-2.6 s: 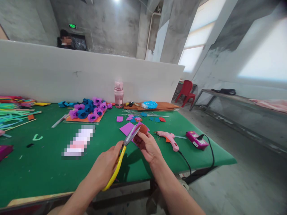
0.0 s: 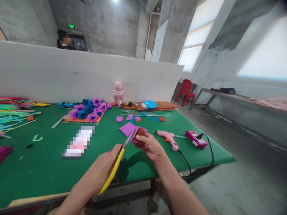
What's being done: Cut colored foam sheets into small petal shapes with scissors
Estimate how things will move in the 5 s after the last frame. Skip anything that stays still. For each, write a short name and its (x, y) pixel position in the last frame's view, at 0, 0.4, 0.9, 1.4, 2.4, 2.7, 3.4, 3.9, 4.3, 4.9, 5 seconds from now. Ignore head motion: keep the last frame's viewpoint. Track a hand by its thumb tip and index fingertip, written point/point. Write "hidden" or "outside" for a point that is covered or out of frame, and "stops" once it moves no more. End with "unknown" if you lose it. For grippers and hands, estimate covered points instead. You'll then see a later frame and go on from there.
yellow and red handled scissors: (123, 149) (123, 149) (122, 150) (121, 151) (113, 136) (116, 137) (106, 133) (110, 133) (96, 132) (109, 134) (109, 134)
brown petal template: (140, 133) (139, 135) (138, 136) (139, 138) (130, 147) (125, 155) (123, 142) (124, 142) (124, 143) stops
small purple foam piece: (135, 139) (133, 141) (133, 142) (135, 142) (128, 152) (125, 149) (135, 143) (126, 140) (124, 151) (124, 140) (124, 140)
left hand: (120, 161)/(122, 159) (122, 161)/(124, 156) (122, 163)/(123, 161) (122, 162)/(120, 165) (123, 148)/(119, 136) (124, 151)/(121, 138) (119, 139)/(111, 129) (122, 140)/(116, 129) (109, 140)/(104, 129) (121, 145)/(115, 133) (121, 145)/(115, 133)
right hand: (135, 136)/(135, 134) (133, 139)/(133, 137) (134, 140)/(133, 138) (135, 142)/(134, 140) (127, 154)/(127, 153) (122, 161)/(124, 162) (136, 131)/(133, 133) (125, 143)/(125, 143) (131, 151)/(123, 153) (123, 147)/(125, 149) (123, 146)/(125, 148)

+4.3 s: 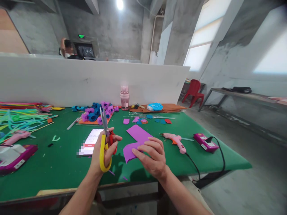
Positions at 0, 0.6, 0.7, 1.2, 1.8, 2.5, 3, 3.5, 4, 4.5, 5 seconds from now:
yellow and red handled scissors: (107, 134) (118, 136) (118, 135) (123, 136) (133, 148) (134, 148) (134, 148) (134, 149) (125, 139) (123, 137) (118, 135)
brown petal template: (131, 144) (131, 146) (131, 146) (137, 144) (148, 137) (148, 138) (147, 138) (147, 139) (140, 148) (138, 148) (138, 140)
small purple foam piece: (132, 151) (131, 141) (131, 141) (138, 140) (147, 133) (148, 133) (148, 133) (148, 133) (138, 146) (134, 147) (130, 140)
left hand: (118, 141)/(113, 130) (129, 146)/(123, 135) (129, 145)/(123, 135) (128, 148)/(127, 136) (132, 156)/(134, 150) (130, 156)/(135, 148) (131, 157)/(136, 151) (134, 159)/(134, 159) (134, 151)/(129, 138) (132, 149)/(129, 138) (132, 141)/(123, 133)
right hand: (139, 152)/(131, 154) (131, 147)/(133, 149) (131, 147)/(133, 149) (135, 142)/(135, 140) (146, 135)/(147, 133) (145, 136)/(147, 133) (145, 136)/(146, 132) (146, 136)/(147, 133) (134, 151)/(136, 150) (132, 151)/(132, 150) (131, 141)/(132, 140)

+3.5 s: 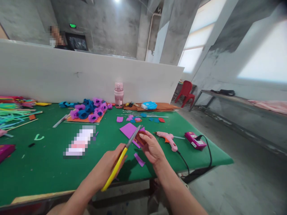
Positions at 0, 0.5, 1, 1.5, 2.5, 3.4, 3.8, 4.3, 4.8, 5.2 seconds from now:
yellow and red handled scissors: (126, 148) (117, 138) (115, 136) (110, 134) (128, 146) (128, 147) (128, 148) (128, 149) (128, 149) (125, 144)
brown petal template: (140, 138) (133, 147) (131, 147) (131, 139) (147, 131) stops
small purple foam piece: (141, 132) (130, 146) (126, 146) (123, 139) (137, 142) (136, 142) (137, 144) stops
left hand: (126, 159)/(126, 159) (126, 151)/(122, 137) (125, 148)/(121, 136) (124, 140)/(116, 132) (126, 153)/(128, 145) (124, 155)/(129, 145) (123, 157)/(129, 147) (125, 158)/(130, 153) (130, 161)/(129, 159) (129, 153)/(129, 147)
right hand: (139, 135)/(141, 132) (127, 150)/(129, 149) (124, 151)/(124, 150) (124, 140)/(124, 139) (140, 131)/(142, 130) (139, 132)/(141, 130) (139, 132)/(141, 130) (140, 133)/(140, 130) (140, 133)/(141, 131) (139, 134)/(141, 133)

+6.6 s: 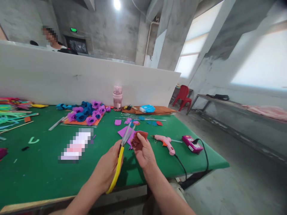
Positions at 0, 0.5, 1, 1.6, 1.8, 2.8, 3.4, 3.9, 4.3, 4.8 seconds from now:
yellow and red handled scissors: (122, 146) (126, 149) (126, 150) (125, 151) (118, 142) (112, 137) (106, 140) (108, 137) (107, 139) (108, 140)
brown petal template: (140, 137) (143, 136) (142, 137) (142, 136) (142, 136) (133, 142) (122, 142) (126, 148) (124, 145) (125, 147)
small purple foam piece: (132, 142) (133, 146) (133, 146) (134, 146) (134, 146) hidden hidden (127, 143) stops
left hand: (122, 155)/(125, 142) (126, 156)/(128, 147) (124, 158)/(128, 151) (126, 161)/(127, 160) (125, 153)/(125, 147) (124, 146)/(118, 135) (120, 144)/(111, 135) (123, 147)/(116, 134) (122, 146)/(114, 134) (122, 146)/(114, 136)
right hand: (137, 134)/(138, 134) (137, 135)/(138, 133) (137, 135)/(138, 133) (137, 136)/(138, 134) (139, 134)/(141, 134) (130, 139)/(131, 138) (126, 141)/(126, 140) (125, 145)/(127, 146) (122, 146)/(123, 144) (128, 140)/(125, 143)

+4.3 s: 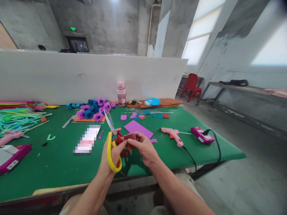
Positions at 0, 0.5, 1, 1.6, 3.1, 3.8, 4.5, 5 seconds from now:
yellow and red handled scissors: (113, 134) (114, 134) (115, 135) (122, 137) (126, 152) stops
brown petal template: (130, 139) (131, 141) (131, 140) (141, 136) (142, 143) stops
small purple foam piece: (132, 135) (132, 135) (133, 135) (135, 128) (143, 135) stops
left hand: (128, 139)/(120, 129) (128, 139)/(120, 130) (130, 139)/(121, 129) (127, 145)/(127, 136) (123, 160)/(127, 157) (121, 162)/(126, 159) (121, 164)/(124, 163) (121, 164)/(124, 163)
right hand: (128, 139)/(129, 137) (133, 133)/(130, 136) (130, 136)/(128, 137) (136, 134)/(136, 131) (138, 138)/(139, 138) (138, 139)/(139, 138) (139, 139)/(140, 139) (139, 138)/(139, 136)

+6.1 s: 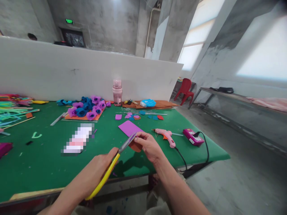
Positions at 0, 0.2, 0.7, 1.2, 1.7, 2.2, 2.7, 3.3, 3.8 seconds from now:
yellow and red handled scissors: (118, 153) (118, 154) (108, 135) (106, 133) (108, 133) (103, 134) (105, 133) (104, 125) hidden
brown petal template: (136, 145) (136, 145) (128, 148) (122, 143) (124, 148) (122, 139) (125, 140) (129, 134) (149, 122)
small purple foam piece: (133, 140) (132, 141) (128, 140) (128, 143) (126, 143) (136, 138) (128, 135) (120, 133) hidden
left hand: (116, 163)/(117, 165) (119, 164)/(116, 168) (120, 145)/(115, 134) (119, 141)/(112, 132) (121, 143)/(115, 132) (117, 139)/(109, 131) (120, 140)/(112, 130) (117, 133)/(111, 124) unknown
right hand: (133, 138)/(135, 139) (133, 139)/(136, 139) (127, 141)/(129, 141) (129, 135)/(125, 138) (126, 149)/(127, 149) (136, 130)/(136, 129) (124, 139)/(124, 140) (130, 130)/(128, 136) (150, 121)/(149, 123)

